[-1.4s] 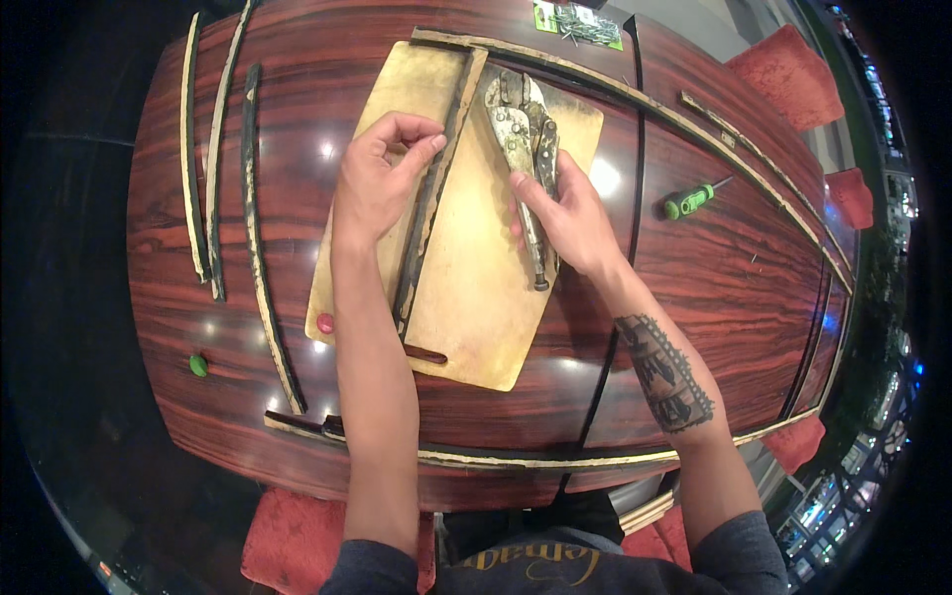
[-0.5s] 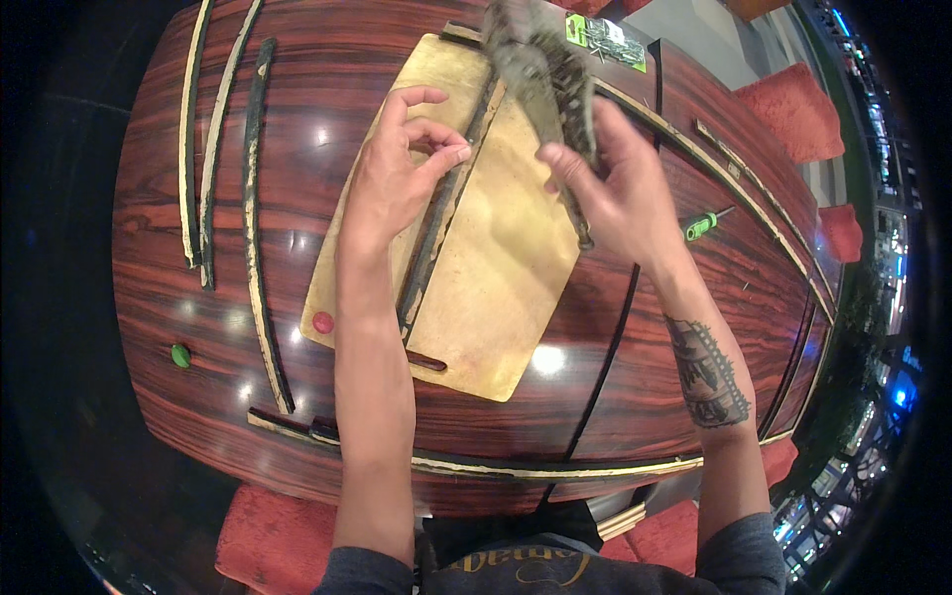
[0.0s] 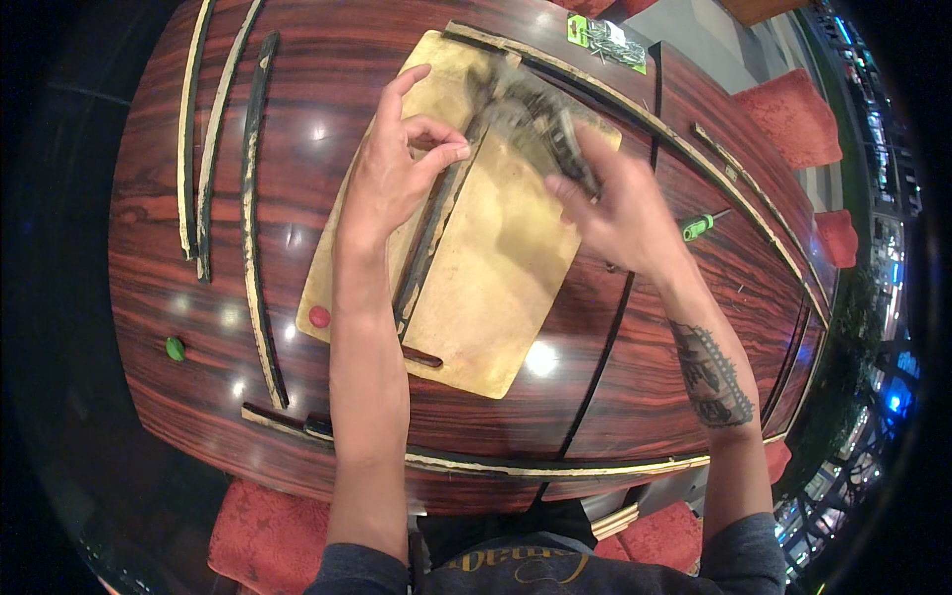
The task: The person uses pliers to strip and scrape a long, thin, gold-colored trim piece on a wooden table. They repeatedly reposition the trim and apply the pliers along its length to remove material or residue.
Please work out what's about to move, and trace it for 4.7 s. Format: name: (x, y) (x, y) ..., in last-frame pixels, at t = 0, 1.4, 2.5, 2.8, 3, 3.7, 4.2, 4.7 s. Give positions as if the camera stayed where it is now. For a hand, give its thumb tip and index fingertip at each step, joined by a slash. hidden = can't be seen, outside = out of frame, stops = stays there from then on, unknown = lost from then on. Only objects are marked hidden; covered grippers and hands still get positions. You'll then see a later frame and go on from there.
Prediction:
metal locking pliers: (547, 131) (548, 204) (526, 60) (518, 68) (508, 71) (502, 70) (514, 74) (510, 82)
black and gold trim frame: (458, 171) (458, 171) (458, 171) (458, 171) (458, 171) (468, 148) (475, 132) (456, 161)
left hand: (465, 146)/(424, 70) (445, 148)/(440, 142) (418, 131)/(409, 125) (423, 135)/(414, 133) (430, 133)/(416, 124) (450, 128)/(434, 126) (440, 160)/(430, 152) (406, 147)/(401, 140)
right hand: (552, 177)/(560, 125) (536, 234)/(543, 204) (481, 90)/(543, 66) (477, 101)/(544, 63) (467, 110)/(538, 73) (470, 103)/(526, 57) (491, 104)/(527, 82) (483, 109)/(530, 79)

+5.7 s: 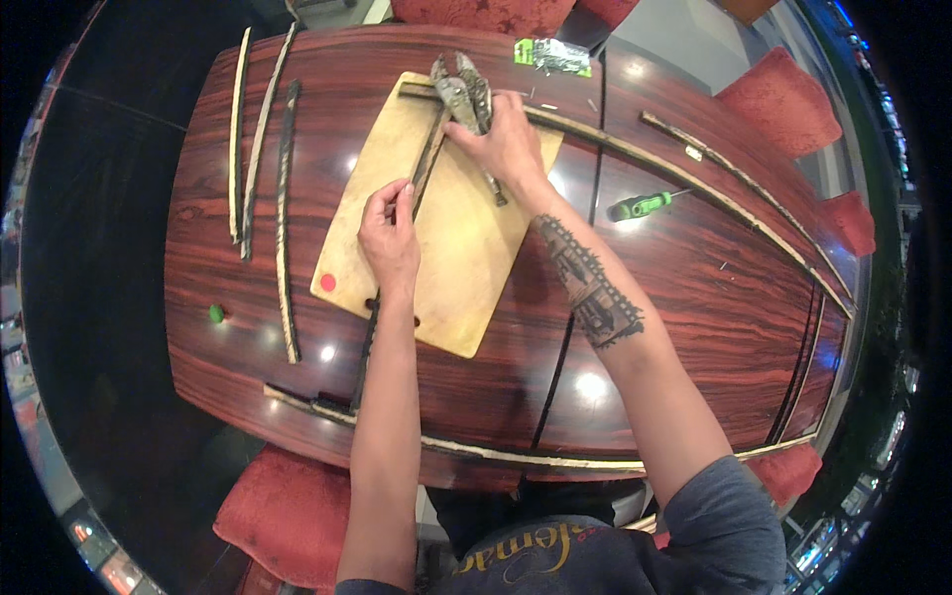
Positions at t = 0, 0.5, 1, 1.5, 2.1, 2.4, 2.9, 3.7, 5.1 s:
metal locking pliers: (467, 104) (460, 108) (459, 109) (461, 109) (474, 108) (458, 137) (460, 122) (453, 142) (447, 158)
right hand: (446, 131)/(486, 102) (440, 131)/(481, 105) (442, 131)/(481, 106) (444, 130)/(483, 107) (459, 136)/(488, 100) (459, 166)/(489, 131) (454, 164)/(481, 133) (453, 172)/(472, 131) (453, 188)/(466, 142)

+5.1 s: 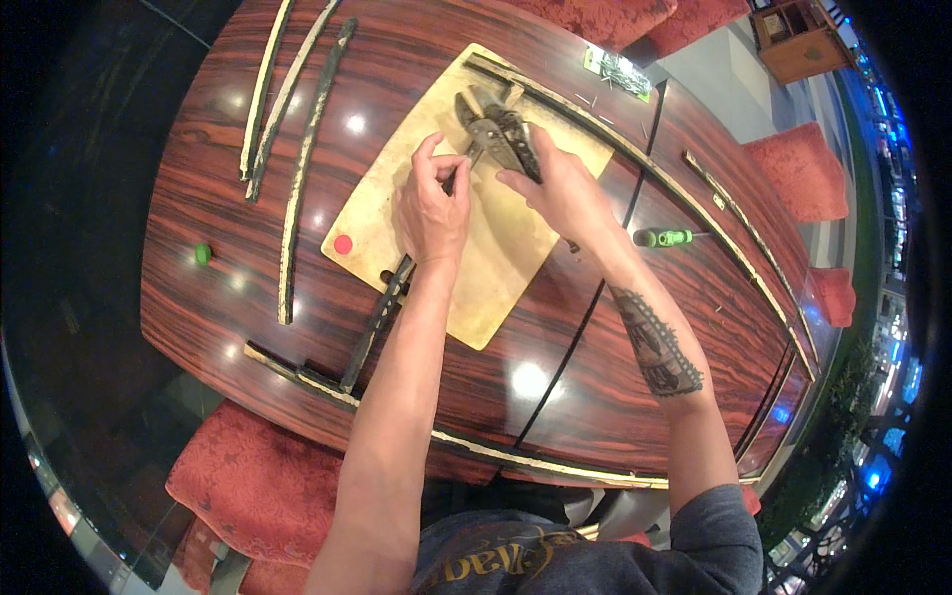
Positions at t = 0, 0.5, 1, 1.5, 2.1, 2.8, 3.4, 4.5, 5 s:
metal locking pliers: (507, 143) (548, 151) (541, 158) (549, 165) (521, 150) (510, 150) (542, 115) (520, 145) (535, 137)
left hand: (463, 164)/(438, 134) (466, 164)/(445, 146) (470, 164)/(449, 159) stops
right hand: (507, 175)/(530, 132) (565, 174)/(532, 187) (554, 182)/(545, 201) (569, 190)/(560, 210) (516, 210)/(529, 209) (515, 201)/(537, 186) (524, 176)/(544, 166) (524, 197)/(542, 174) (524, 192)/(541, 158)

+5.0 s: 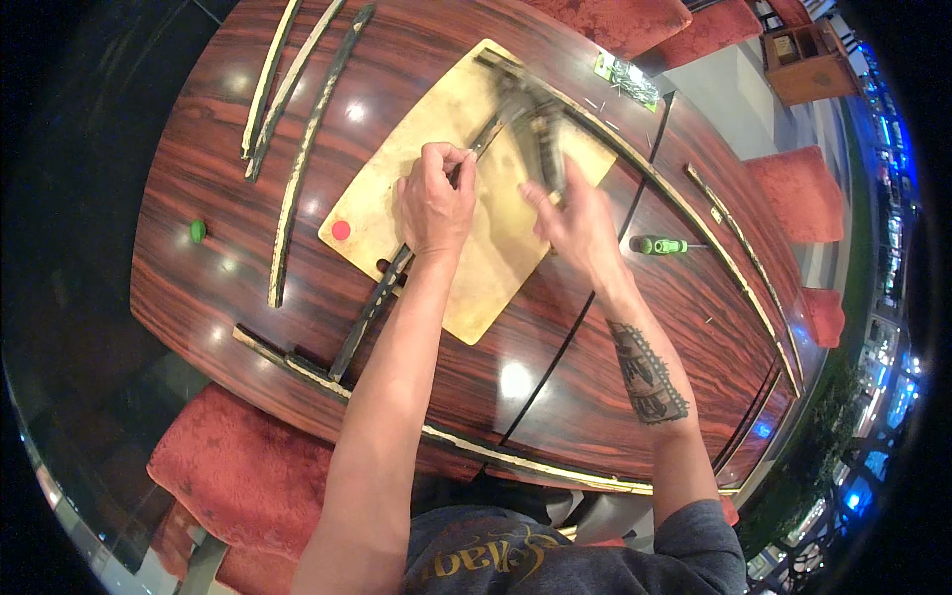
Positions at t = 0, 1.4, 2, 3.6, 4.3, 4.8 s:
metal locking pliers: (540, 137) (561, 300) (551, 264) (556, 257) hidden hidden
left hand: (470, 159)/(453, 157) (459, 175)/(445, 147) (466, 172)/(442, 161) (472, 180)/(444, 134) (468, 178)/(451, 139) (468, 185)/(461, 144)
right hand: (526, 190)/(544, 158) (543, 344)/(563, 311) (554, 306)/(576, 271) (473, 127)/(476, 124) (475, 171)/(475, 159) (468, 185)/(465, 173)

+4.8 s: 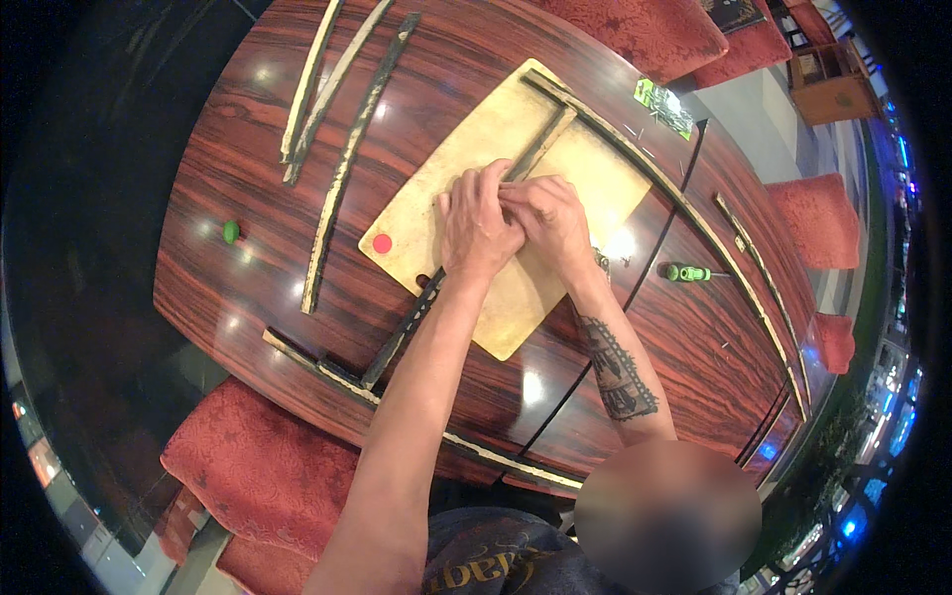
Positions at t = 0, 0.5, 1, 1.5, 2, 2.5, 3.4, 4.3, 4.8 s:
metal locking pliers: hidden hidden hidden (590, 279) (635, 210) (563, 205) (546, 205) (571, 191) (668, 122)
left hand: (508, 204)/(504, 163) (510, 202)/(501, 168) (509, 192)/(500, 177) (510, 185)/(503, 178) (508, 184)/(501, 180) (511, 183)/(503, 178) (507, 184)/(499, 182) (511, 181)/(501, 179) (514, 188)/(502, 179)
right hand: (508, 204)/(506, 193) (523, 180)/(523, 171) (520, 193)/(517, 177) (578, 309)/(609, 283) (593, 266)/(610, 223) (569, 255)/(580, 215) (560, 254)/(569, 218) (570, 247)/(581, 209) (639, 165)/(647, 155)

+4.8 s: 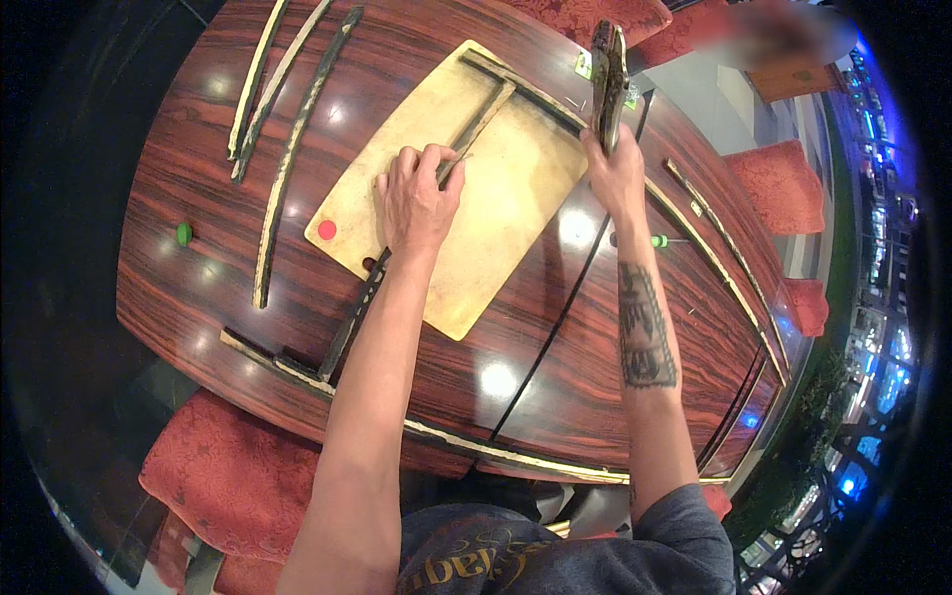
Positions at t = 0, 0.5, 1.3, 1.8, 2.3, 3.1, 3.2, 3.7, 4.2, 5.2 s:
metal locking pliers: (608, 89) (555, 94) (514, 143) (407, 216) (461, 153) (405, 168) (405, 166) (509, 101) (468, 219) (460, 234)
black and gold trim frame: (469, 137) (474, 137) (439, 203) (422, 215) stops
left hand: (456, 167)/(444, 159) (444, 176)/(430, 135) (404, 250)/(392, 210) (419, 245)/(391, 225) (424, 240)/(404, 200) (430, 227)/(419, 217) (426, 230)/(416, 222) (426, 222)/(416, 229) stops
right hand: (583, 135)/(592, 126) (562, 130)/(577, 114) (530, 199)/(538, 167) (452, 246)/(453, 217) (451, 229)/(464, 208) (429, 214)/(434, 180) (431, 216)/(435, 183) (506, 144)/(521, 128) (480, 274)/(492, 252) (485, 285)/(493, 250)

